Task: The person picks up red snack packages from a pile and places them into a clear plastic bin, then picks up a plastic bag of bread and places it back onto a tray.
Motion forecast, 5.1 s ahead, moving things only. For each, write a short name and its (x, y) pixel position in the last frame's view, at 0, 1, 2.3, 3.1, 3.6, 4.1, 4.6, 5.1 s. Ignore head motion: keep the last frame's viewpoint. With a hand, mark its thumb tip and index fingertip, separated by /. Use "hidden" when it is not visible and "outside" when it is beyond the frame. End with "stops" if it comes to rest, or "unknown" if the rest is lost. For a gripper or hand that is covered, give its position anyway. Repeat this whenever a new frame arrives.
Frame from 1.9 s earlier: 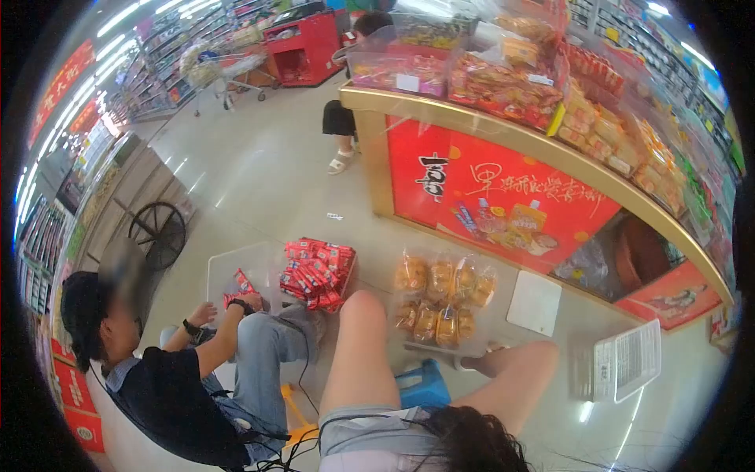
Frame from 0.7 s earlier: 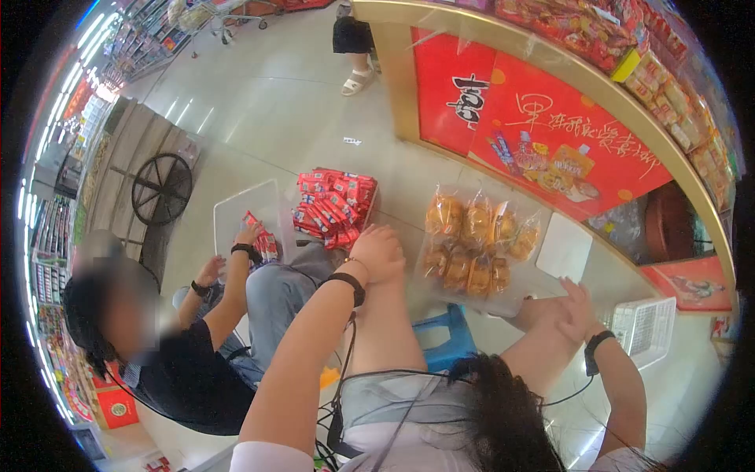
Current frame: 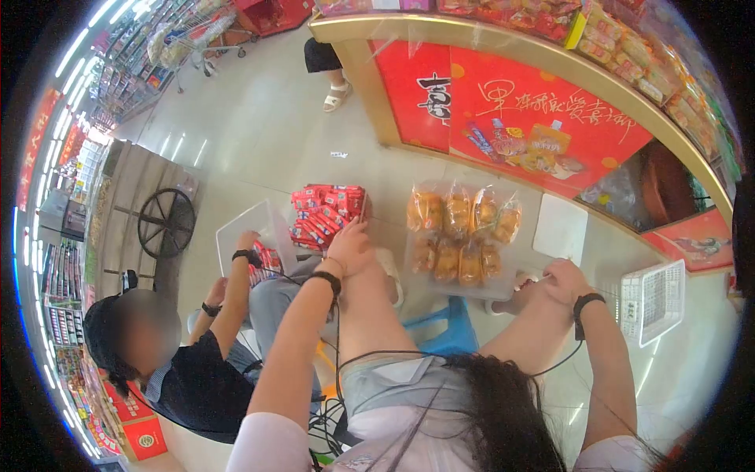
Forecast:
left hand: (371, 253)/(369, 240) (368, 247)/(353, 243) (370, 245)/(356, 241) (373, 242)/(359, 240) (363, 244)/(350, 242) (360, 245)/(343, 241) (358, 246)/(344, 248) (393, 242)/(375, 240)
right hand: (549, 286)/(549, 277) (567, 277)/(573, 279) (527, 250)/(537, 252) (554, 263)/(560, 268) (570, 280)/(574, 282) (575, 284)/(576, 287) (541, 257)/(551, 261) (512, 250)/(524, 248)

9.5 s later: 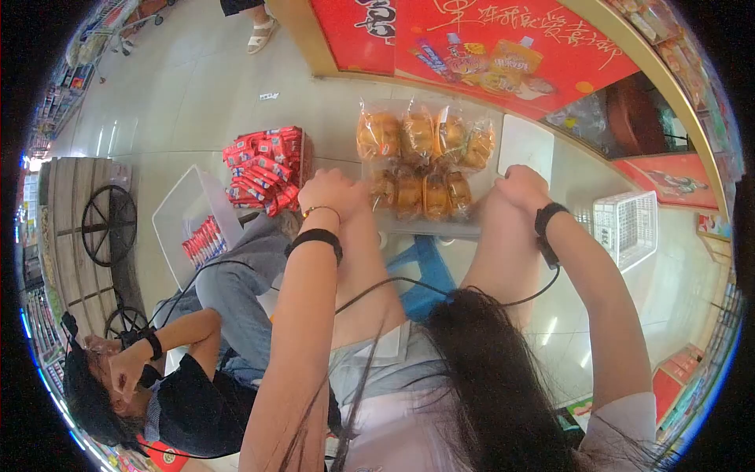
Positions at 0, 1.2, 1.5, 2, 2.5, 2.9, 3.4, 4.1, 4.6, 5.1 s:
left hand: (357, 183)/(338, 182) (283, 218)/(274, 223) (265, 243)/(260, 251) (273, 234)/(265, 243) (266, 236)/(262, 239) (280, 329)/(273, 296) (362, 428)/(352, 414) (320, 344)/(313, 308) (317, 358)/(305, 323) (318, 360)/(309, 324)
right hand: (503, 184)/(510, 181) (529, 193)/(531, 195) (528, 192)/(531, 192) (519, 188)/(528, 190) (520, 189)/(527, 189) (546, 209)/(545, 196) (528, 254)/(538, 223) (519, 270)/(523, 249) unknown

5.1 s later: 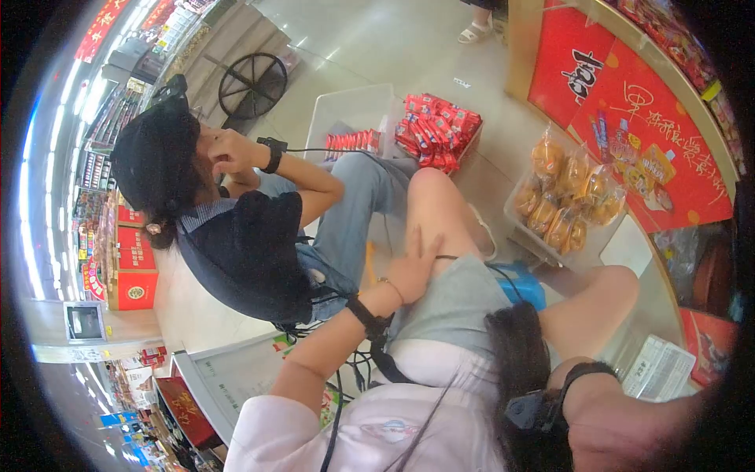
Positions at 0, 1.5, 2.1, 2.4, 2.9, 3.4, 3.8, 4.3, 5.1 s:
left hand: (417, 274)/(440, 236) (417, 275)/(436, 236) (418, 272)/(439, 235) (421, 266)/(437, 233) (423, 280)/(445, 239) (446, 259)/(454, 238) (442, 246)/(430, 220) (435, 241)/(416, 211) (436, 239)/(417, 210)

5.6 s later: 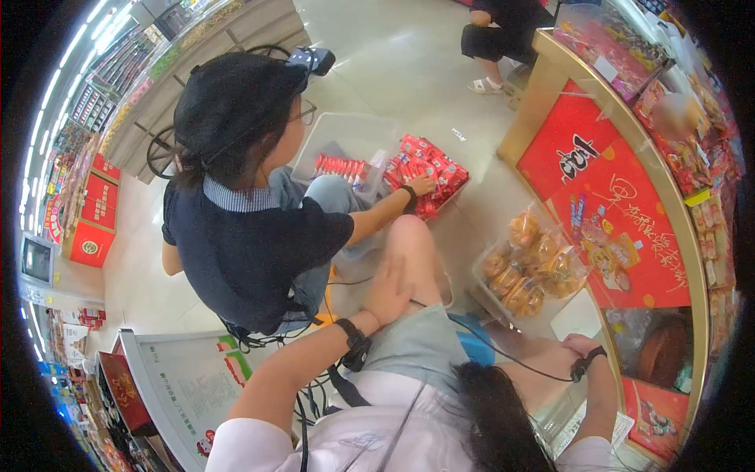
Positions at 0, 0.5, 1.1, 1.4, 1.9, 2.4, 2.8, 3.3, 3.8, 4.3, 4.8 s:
bunch of red snack packages: (429, 177) (427, 169) (324, 107) (296, 118) (306, 128) (305, 131) (305, 135) (303, 135) (309, 134) (320, 135) (344, 136)
left hand: (411, 288)/(400, 257) (415, 287)/(402, 256) (411, 288)/(399, 258) (409, 288)/(395, 257) (407, 287)/(395, 257) (409, 284)/(397, 254) (406, 285)/(393, 256) (410, 280)/(398, 255) (431, 253)/(425, 223) (425, 255)/(418, 220) (425, 246)/(416, 218)
right hand: (562, 346)/(562, 346) (560, 347)/(560, 348) (565, 341)/(566, 341) (563, 338)/(565, 337) (540, 343)/(552, 338) (548, 340)/(556, 338) (545, 341)/(556, 334) (571, 346)/(572, 351) (560, 354)/(584, 346) (563, 342)/(583, 336) (565, 341)/(576, 340)

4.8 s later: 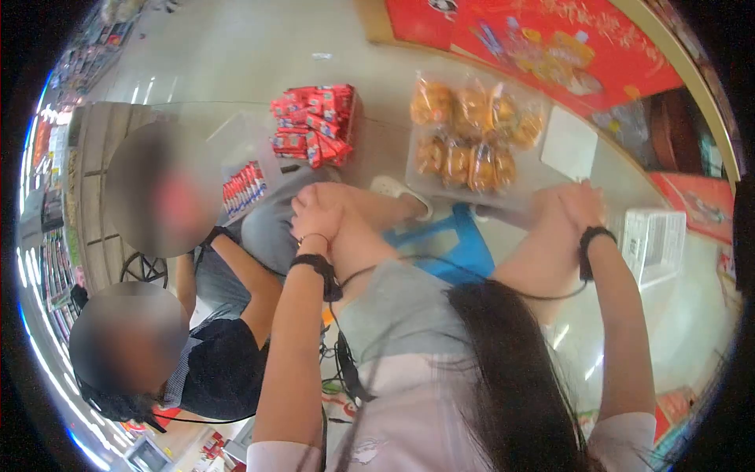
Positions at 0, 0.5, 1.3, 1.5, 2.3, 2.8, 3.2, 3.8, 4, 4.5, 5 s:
bunch of red snack packages: (179, 201) (200, 202) (205, 198) (202, 198) (218, 192) (198, 197) (205, 193) (212, 189) (214, 192) stops

